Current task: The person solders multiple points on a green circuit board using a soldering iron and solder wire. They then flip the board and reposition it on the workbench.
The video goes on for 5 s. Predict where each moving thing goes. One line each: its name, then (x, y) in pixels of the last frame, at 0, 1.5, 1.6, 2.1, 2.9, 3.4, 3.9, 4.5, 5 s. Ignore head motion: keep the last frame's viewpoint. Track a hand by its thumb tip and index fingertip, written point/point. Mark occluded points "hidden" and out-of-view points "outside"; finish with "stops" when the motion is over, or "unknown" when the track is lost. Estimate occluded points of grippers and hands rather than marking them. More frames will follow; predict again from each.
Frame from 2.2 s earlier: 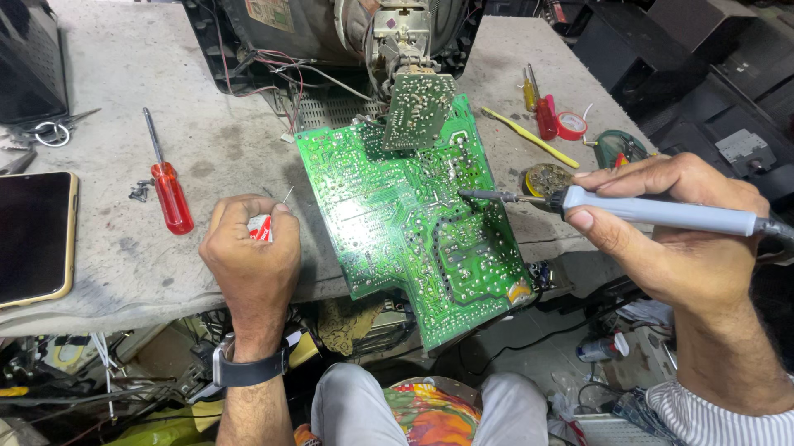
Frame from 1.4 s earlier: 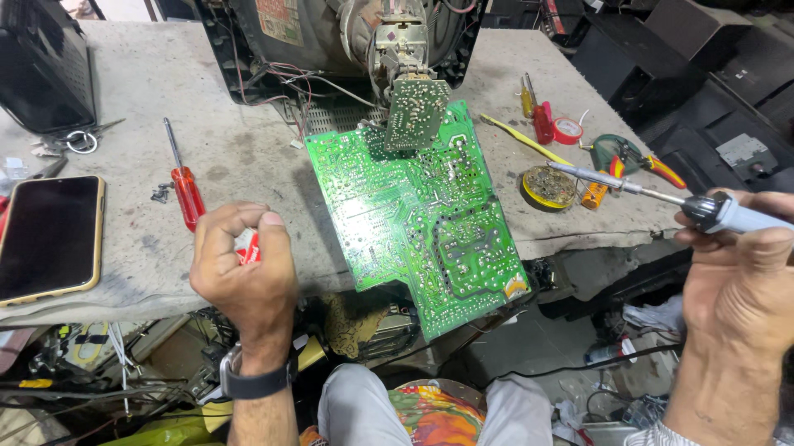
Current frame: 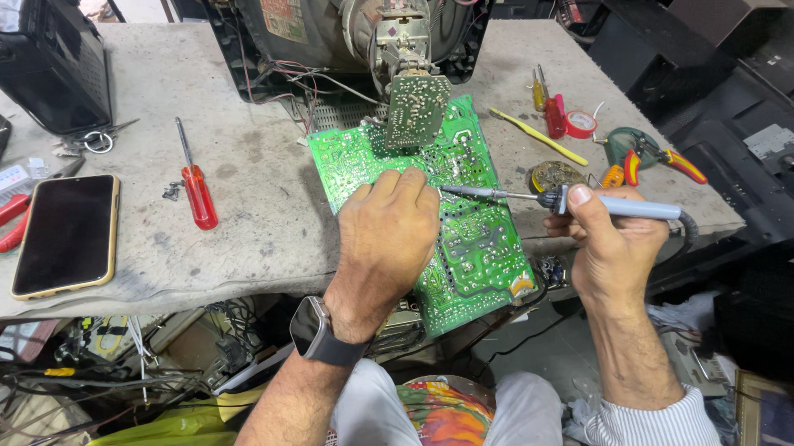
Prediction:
soldering iron with light blue handle: (561, 199) (553, 222) (553, 222) (556, 224) (562, 223) (563, 218) (595, 214) (569, 186) (557, 190)
small red and white solder wire box: hidden (372, 221) (328, 228) (291, 230) (295, 230) (295, 230) (276, 239) hidden hidden
left hand: (426, 218)/(423, 214) (381, 207)/(374, 206) (345, 203)/(336, 198) (309, 211)/(304, 213) (314, 213)/(306, 212) (310, 216)/(306, 213) (293, 210)/(287, 207) (430, 209)/(421, 207) (424, 212)/(420, 206)
right hand: (579, 193)/(583, 203) (555, 222)/(571, 236) (555, 223)/(572, 236) (559, 228)/(575, 242) (568, 225)/(583, 241) (569, 221)/(580, 233) (614, 212)/(618, 228) (590, 182)/(590, 189) (576, 184)/(576, 191)

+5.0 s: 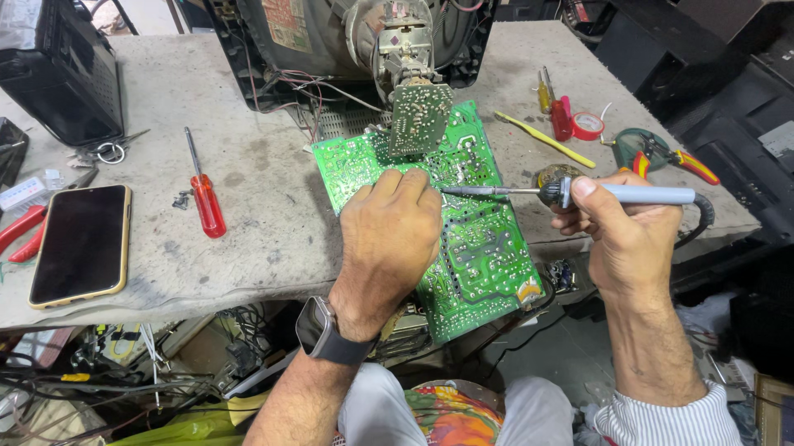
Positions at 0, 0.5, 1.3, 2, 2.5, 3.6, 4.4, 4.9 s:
soldering iron with light blue handle: (564, 192) (565, 191) (555, 156) (561, 151) (572, 152) (601, 154) (638, 206) (642, 206)
small red and white solder wire box: hidden hidden hidden (284, 230) (293, 239) (299, 239) hidden hidden
left hand: (430, 217)/(426, 210) (433, 215)/(429, 212) (433, 210)/(431, 206) (304, 208)/(296, 207) (302, 227)/(301, 219) (309, 228)/(307, 221) (473, 434)/(472, 438) unknown
right hand: (584, 186)/(584, 193) (583, 187)/(586, 194) (560, 142)/(578, 164) (570, 136)/(580, 151) (583, 140)/(599, 160) (624, 142)/(633, 164) (666, 204)/(665, 224) (667, 202)/(667, 221)

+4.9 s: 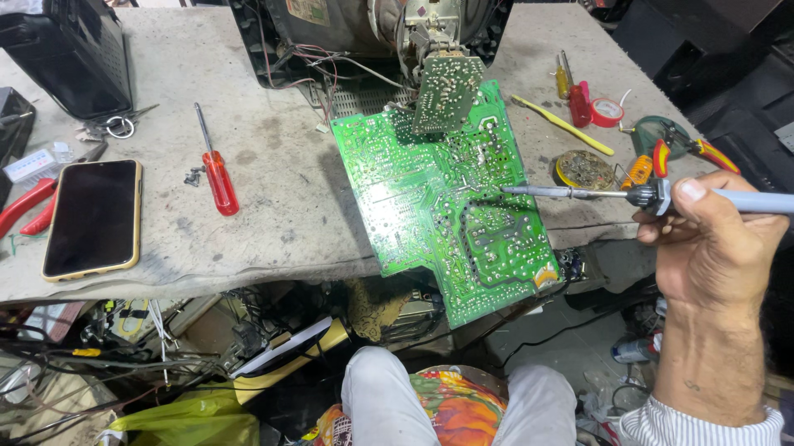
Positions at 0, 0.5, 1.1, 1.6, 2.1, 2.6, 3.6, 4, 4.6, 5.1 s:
soldering iron with light blue handle: (661, 196) (651, 199) (605, 193) (599, 194) (595, 194) (592, 189) (596, 213) (594, 211) (660, 179) (613, 189)
right hand: (688, 192)/(687, 212) (678, 197)/(672, 215) (629, 183)/(630, 199) (621, 184)/(624, 203) (617, 185)/(620, 203) (599, 203)/(610, 175) (604, 232)/(603, 197) (604, 236)/(601, 199) (671, 192)/(678, 177) (634, 190)/(634, 192)

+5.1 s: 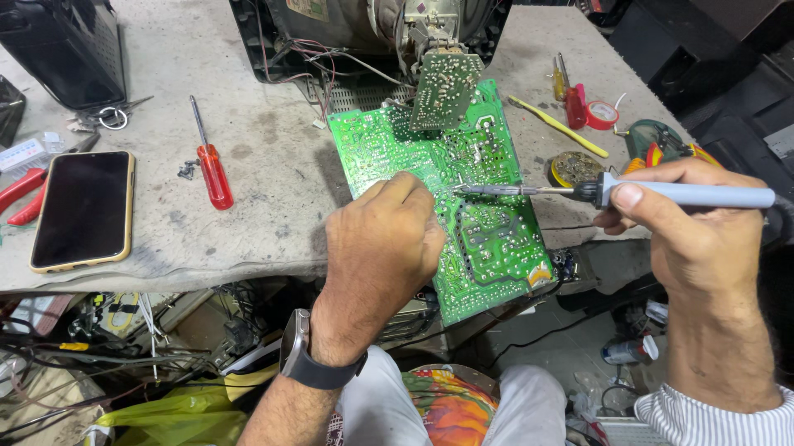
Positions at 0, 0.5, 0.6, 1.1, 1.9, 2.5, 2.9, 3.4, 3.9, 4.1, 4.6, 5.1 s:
soldering iron with light blue handle: (607, 191) (589, 193) (588, 193) (588, 182) (591, 172) (603, 172) (587, 176) (590, 189) (593, 193) (595, 187) (582, 184) (567, 193)
left hand: (429, 222)/(420, 217) (430, 224)/(420, 218) (431, 224)/(420, 219) (431, 223)/(423, 219) (433, 221)/(424, 221) (432, 217)/(422, 215) (433, 216)/(424, 215) (438, 220)/(428, 212) (442, 220)/(432, 212) (444, 214)/(433, 209) (440, 215)/(429, 209) (444, 221)/(434, 210)
right hand: (628, 192)/(627, 194) (610, 189)/(612, 196) (612, 188)/(611, 196) (613, 171)/(608, 185) (610, 159)/(612, 174) (627, 158)/(629, 180) (612, 162)/(611, 178) (614, 180)/(615, 200) (619, 190)/(618, 207) (613, 184)/(608, 205) (596, 183)/(592, 200) (584, 194)/(588, 210)

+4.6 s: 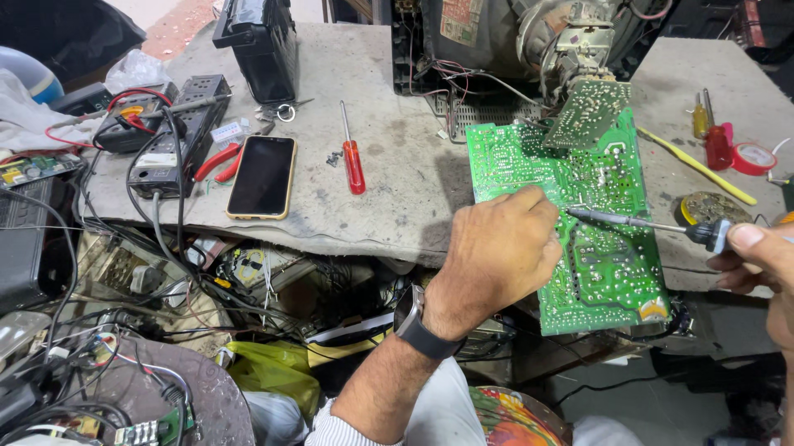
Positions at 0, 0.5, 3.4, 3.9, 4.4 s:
soldering iron with light blue handle: (722, 237) (710, 246) hidden hidden outside
left hand: (552, 240)/(541, 232) (555, 246)/(547, 233) (438, 234)/(392, 195) (438, 257)/(401, 216) (381, 279)/(372, 241)
right hand: (743, 238)/(733, 257) (726, 246)/(729, 267) unknown

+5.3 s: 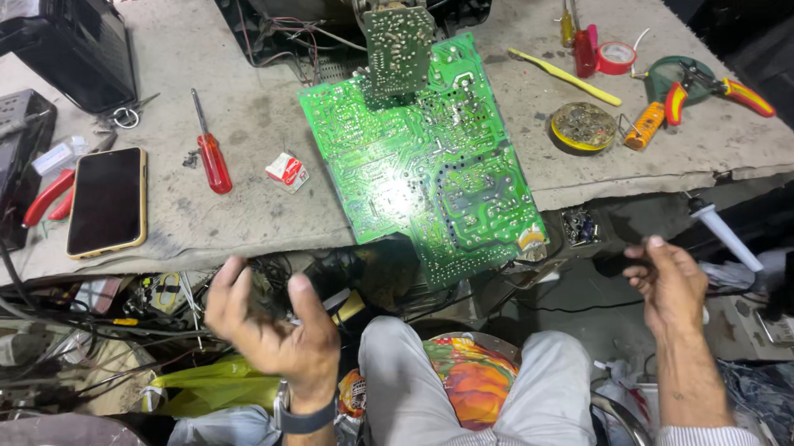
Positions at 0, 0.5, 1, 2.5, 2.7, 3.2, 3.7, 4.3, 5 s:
soldering iron with light blue handle: (703, 213) (703, 213) (703, 213) (703, 213) (703, 213) (715, 207) outside (568, 268) (547, 269)
small red and white solder wire box: (287, 171) (287, 171) (287, 171) (279, 184) (270, 236) (347, 300) (352, 287) (373, 289) (375, 287)
right hand: (654, 233)/(648, 238) (583, 326)/(579, 338) (536, 344)/(534, 354) (555, 315)/(551, 328) (693, 264)/(651, 269) (759, 197)/(754, 186) outside (634, 285)/(620, 265) (618, 287)/(621, 267)

